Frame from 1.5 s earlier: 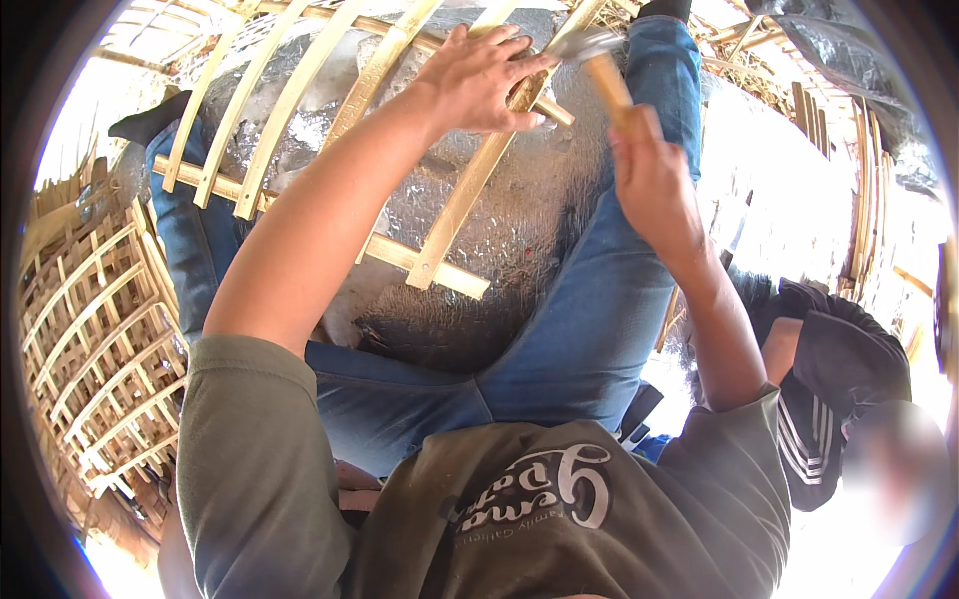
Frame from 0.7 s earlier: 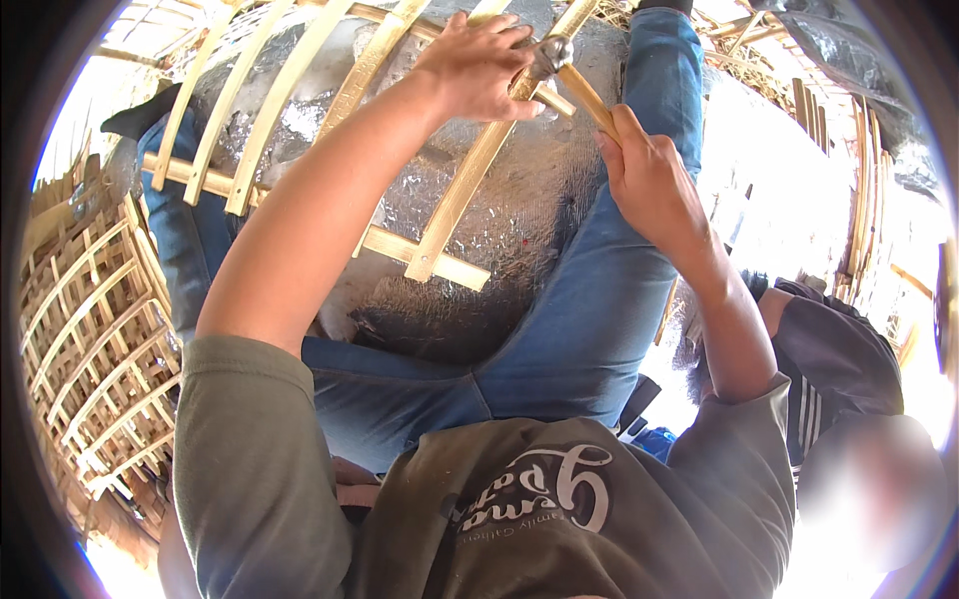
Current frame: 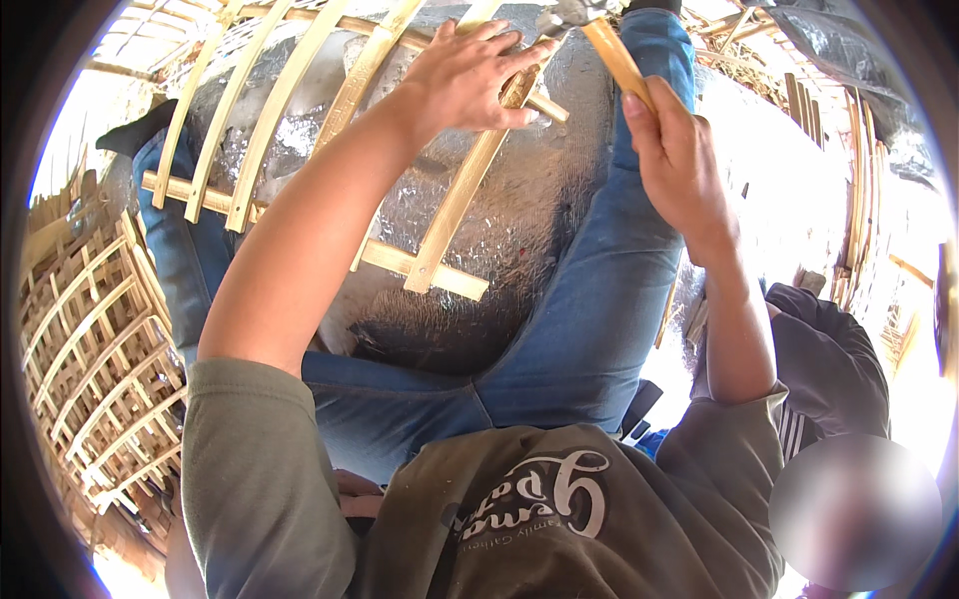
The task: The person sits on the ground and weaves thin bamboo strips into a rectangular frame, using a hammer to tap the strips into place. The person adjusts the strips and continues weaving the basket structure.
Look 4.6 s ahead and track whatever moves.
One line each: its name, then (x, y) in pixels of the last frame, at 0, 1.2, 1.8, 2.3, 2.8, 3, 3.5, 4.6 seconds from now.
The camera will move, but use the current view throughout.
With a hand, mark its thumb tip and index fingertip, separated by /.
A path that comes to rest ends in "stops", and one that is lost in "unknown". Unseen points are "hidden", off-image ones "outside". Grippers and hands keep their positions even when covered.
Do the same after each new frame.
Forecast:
hammer with wooden handle: (620, 63) (588, 61) (581, 66) (591, 68) (584, 68) (582, 69) (579, 68) (599, 53)
bamboo lattice frame: (351, 117) (359, 99) (351, 101) (351, 103) (355, 103) (354, 103) (352, 107) (357, 95)
left hand: (527, 112)/(548, 48) (526, 121)/(507, 58) (531, 124)/(518, 61) (531, 125)/(515, 58) (523, 119)/(520, 52) (524, 118)/(525, 49) (525, 125)/(521, 57) (532, 119)/(547, 43)
right hand: (626, 98)/(633, 111) (606, 79)/(610, 85) (604, 76)/(614, 82) (616, 84)/(621, 85) (607, 85)/(611, 83) (607, 84)/(614, 89) (608, 86)/(613, 81) (551, 80)/(594, 67)

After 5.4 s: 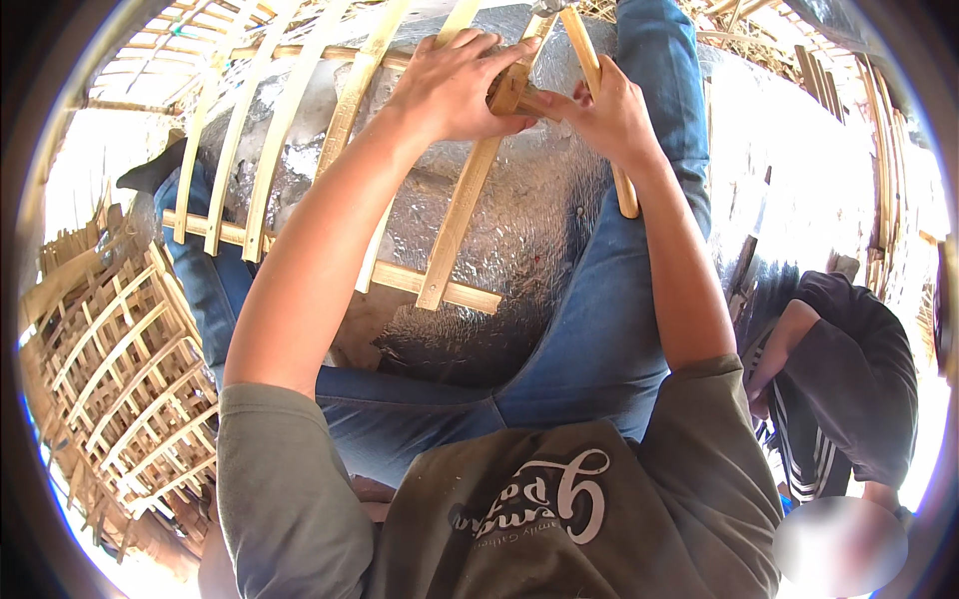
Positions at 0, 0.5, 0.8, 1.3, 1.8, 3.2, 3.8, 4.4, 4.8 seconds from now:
hammer with wooden handle: (590, 72) (585, 84) (586, 84) (593, 78) (591, 78) (582, 81) (584, 84) (584, 79) (568, 66)
left hand: (520, 121)/(531, 46) (501, 115)/(523, 45) (498, 115)/(523, 44) (501, 104)/(527, 36) (489, 99)/(520, 31) (519, 134)/(504, 33) (504, 146)/(520, 44) (515, 146)/(532, 37) (506, 138)/(503, 51)
right hand: (533, 104)/(582, 89) (546, 112)/(566, 88) (545, 111)/(565, 84) (552, 101)/(570, 74) (548, 99)/(569, 76) (542, 107)/(565, 80) (542, 109)/(566, 85) (553, 86)/(575, 91) (594, 78)/(603, 80)

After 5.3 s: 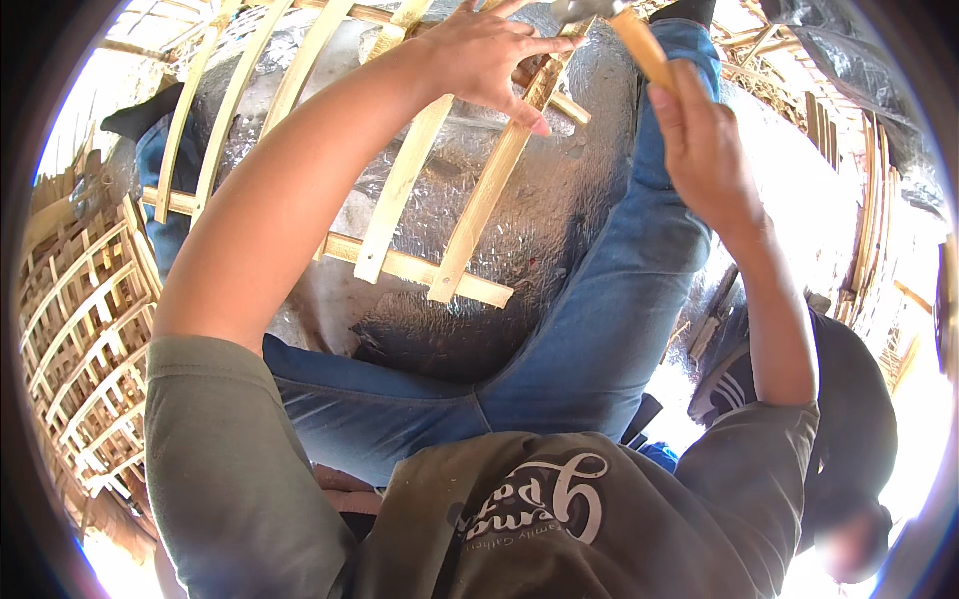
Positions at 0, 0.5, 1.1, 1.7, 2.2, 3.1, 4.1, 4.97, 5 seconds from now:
hammer with wooden handle: (647, 54) (653, 52) (645, 65) (605, 85) (607, 81) (633, 75) (636, 81) (663, 69) (653, 71)
bamboo lattice frame: (369, 96) (366, 100) (368, 103) (366, 106) (363, 110) (369, 117) (371, 123) (368, 130) (369, 132)
left hand: (537, 138)/(534, 46) (538, 134)/(551, 45) (548, 132)/(556, 36) (535, 137)/(553, 43) (537, 131)/(564, 36) (540, 131)/(548, 35) (553, 139)/(561, 36) (552, 144)/(553, 39) (551, 144)/(554, 39)
right hand: (647, 94)/(653, 92) (646, 90)/(652, 87) (641, 106)/(646, 104) (626, 114)/(638, 114) (631, 113)/(643, 115) (633, 110)/(647, 123) (642, 106)/(650, 113) (646, 102)/(661, 116) (632, 115)/(649, 125)

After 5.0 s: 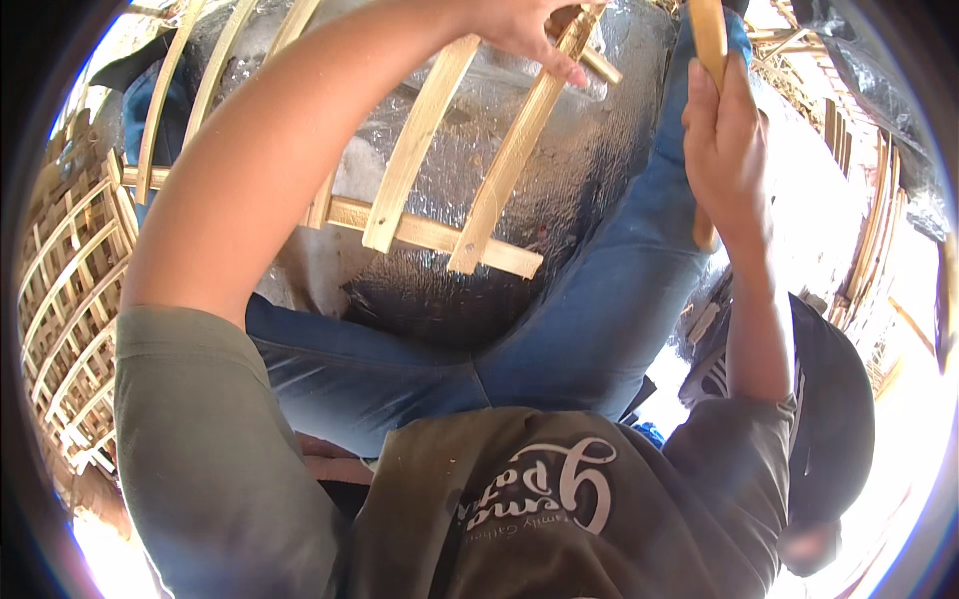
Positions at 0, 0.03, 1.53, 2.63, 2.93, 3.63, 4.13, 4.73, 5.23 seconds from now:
hammer with wooden handle: (709, 42) (697, 42) (661, 33) (665, 83) (642, 67) (635, 53) (644, 51) stops
bamboo lattice frame: (378, 69) (378, 71) (379, 67) (394, 12) outside outside outside outside outside
left hand: (579, 99)/outside (578, 100)/outside (577, 87)/outside (550, 86)/outside (549, 81)/outside (524, 91)/(491, 84) (527, 88)/(500, 76) (527, 97)/(501, 77) (537, 89)/(510, 68)
right hand: (688, 71)/(700, 88) (672, 81)/(686, 95) (671, 70)/(685, 82) (604, 77)/(640, 84) (586, 79)/(620, 69) (592, 70)/(619, 65) (603, 63)/(638, 65) stops

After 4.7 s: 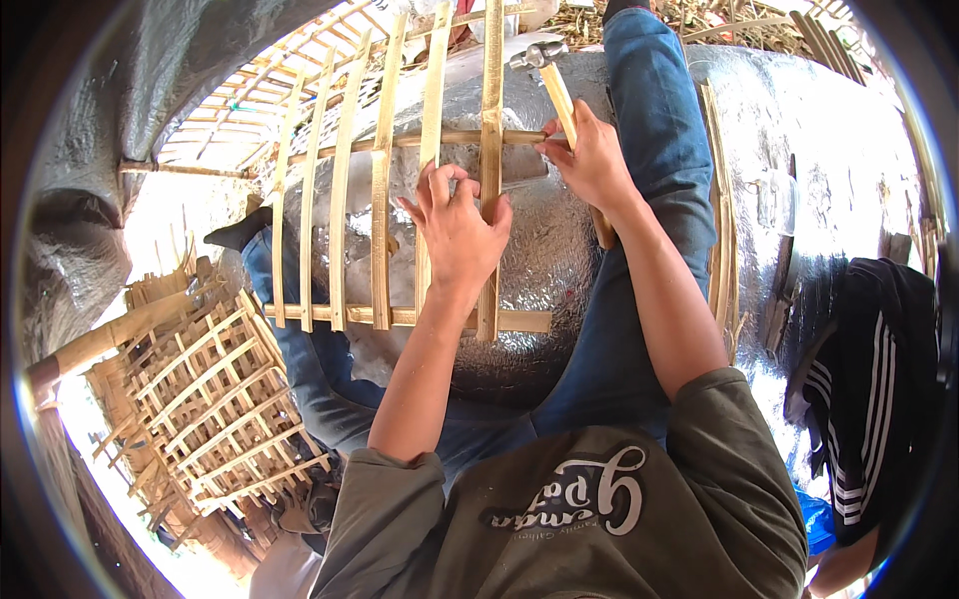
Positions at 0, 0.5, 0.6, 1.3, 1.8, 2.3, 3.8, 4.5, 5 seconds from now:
hammer with wooden handle: (566, 115) (570, 111) (569, 111) (564, 110) (565, 112) (565, 113) outside (530, 10) (653, 70)
bamboo lattice frame: (393, 150) (384, 160) (382, 161) (381, 160) (386, 159) (383, 157) (248, 258) (245, 316) (282, 300)
left hand: (502, 201)/(477, 196) (502, 194)/(478, 187) (503, 195)/(478, 188) (502, 192)/(475, 179) (400, 189)/(368, 183) (384, 193)/(379, 203) (221, 309)/(197, 286) (171, 350)/(162, 345) (177, 327)/(186, 320)
right hand: (542, 144)/(565, 129) (546, 145)/(567, 129) (545, 145)/(567, 129) (547, 145)/(552, 127) (545, 145)/(552, 127) (544, 145)/(553, 127) (416, 55)/outside (451, 99)/(458, 6) (538, 89)/(610, 35)

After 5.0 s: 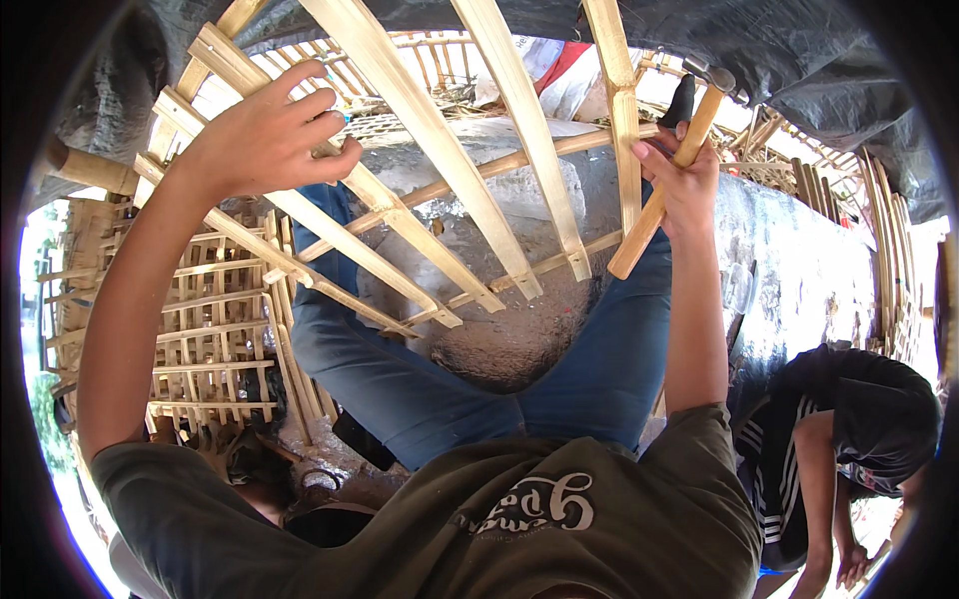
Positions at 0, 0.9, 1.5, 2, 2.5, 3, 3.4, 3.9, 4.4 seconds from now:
hammer with wooden handle: (685, 154) (698, 177) (698, 209) (701, 219) (704, 223) (684, 217) (657, 224) (706, 265) (614, 186)
bamboo lattice frame: (442, 174) (458, 185) (464, 194) (487, 191) (507, 166) (497, 129) (479, 117) (451, 138) (490, 143)
left hand: (319, 145)/(347, 140) (355, 182)/(371, 144) (396, 229)/(346, 218) (425, 213)/(451, 209) (467, 178)/(468, 152) (461, 144)/(438, 116) (431, 113)/(414, 82) (425, 100)/(435, 90) (478, 112)/(489, 104)
right hand: (633, 144)/(671, 133) (652, 156)/(690, 151) (682, 176)/(702, 164) (679, 185)/(713, 181) (701, 188)/(716, 186) (690, 183)/(686, 174) (661, 191)/(663, 188) (695, 232)/(711, 243) (591, 207)/(602, 198)

